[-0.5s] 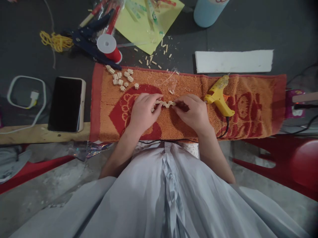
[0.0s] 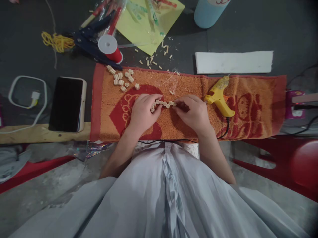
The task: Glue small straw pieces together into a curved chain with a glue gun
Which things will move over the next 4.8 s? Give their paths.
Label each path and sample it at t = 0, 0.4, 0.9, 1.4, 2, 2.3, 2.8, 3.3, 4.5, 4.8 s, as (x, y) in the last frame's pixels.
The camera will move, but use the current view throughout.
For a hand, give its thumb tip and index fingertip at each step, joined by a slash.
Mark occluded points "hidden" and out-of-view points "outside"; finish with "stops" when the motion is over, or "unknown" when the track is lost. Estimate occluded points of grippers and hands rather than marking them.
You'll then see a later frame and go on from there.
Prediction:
left hand: (159, 105)/(162, 98) (158, 106)/(161, 98) (158, 105)/(162, 98) (159, 105)/(162, 102) (159, 105)/(163, 102) (159, 105)/(162, 102) (159, 105)/(162, 98) (142, 103)/(152, 95) (144, 102)/(151, 97) (145, 101)/(151, 97)

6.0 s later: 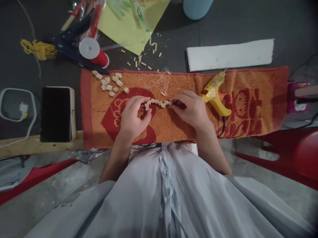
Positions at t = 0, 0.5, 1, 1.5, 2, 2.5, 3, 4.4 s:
left hand: (148, 109)/(151, 100) (152, 110)/(154, 101) (151, 110)/(155, 104) (150, 110)/(155, 104) (150, 109)/(154, 103) (150, 109)/(157, 105) stops

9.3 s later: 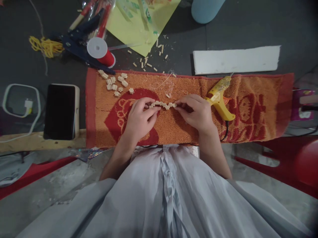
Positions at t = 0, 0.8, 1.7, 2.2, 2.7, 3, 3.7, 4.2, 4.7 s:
left hand: (154, 111)/(161, 109) (154, 111)/(161, 109) (153, 112)/(156, 103) stops

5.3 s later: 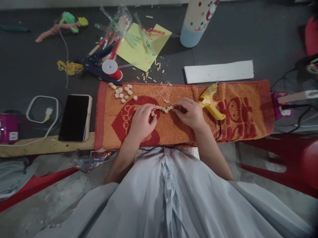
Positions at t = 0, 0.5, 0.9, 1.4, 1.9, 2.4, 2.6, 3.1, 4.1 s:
curved chain of straw pieces: (161, 108) (162, 108) (162, 108) (162, 108) (162, 108) (161, 108) (161, 108) (164, 108) (169, 107)
small cream straw bundle: (172, 107) (172, 108) (172, 108) (172, 108) (172, 108) (172, 108) (172, 107) (176, 106) (194, 109)
left hand: (153, 115)/(157, 109) (153, 115)/(157, 108) (153, 115)/(157, 108) (153, 115)/(158, 108) (153, 114)/(157, 109) (153, 115)/(158, 109) (154, 114)/(157, 108) (159, 113)/(162, 107) (197, 111)/(191, 109)
right hand: (174, 108)/(172, 107) (174, 110)/(173, 109) (174, 109)/(173, 109) (174, 109)/(172, 109) (174, 109)/(172, 109) (174, 109)/(172, 109) (174, 109)/(172, 108) (176, 108)/(175, 106) (194, 113)/(193, 108)

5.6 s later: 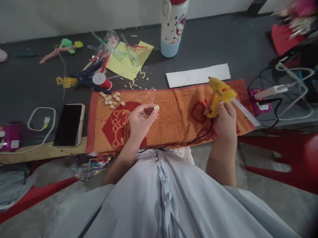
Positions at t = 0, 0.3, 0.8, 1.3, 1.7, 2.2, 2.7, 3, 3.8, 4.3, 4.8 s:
small cream straw bundle: (157, 108) (158, 109) (160, 110) stops
yellow hot glue gun: (221, 93) (240, 95) (212, 114) (197, 121) stops
left hand: (159, 109)/(155, 107) (161, 109)/(157, 108) (159, 113)/(159, 110) (159, 116)/(160, 112) stops
right hand: (217, 102)/(214, 103) (227, 103)/(224, 105) (204, 124)/(197, 124) (193, 133)/(188, 135) (192, 132)/(190, 139) (193, 132)/(190, 138) (193, 131)/(190, 137) (193, 131)/(191, 137) (194, 132)/(191, 136) (194, 132)/(191, 138) (193, 134)/(190, 139)

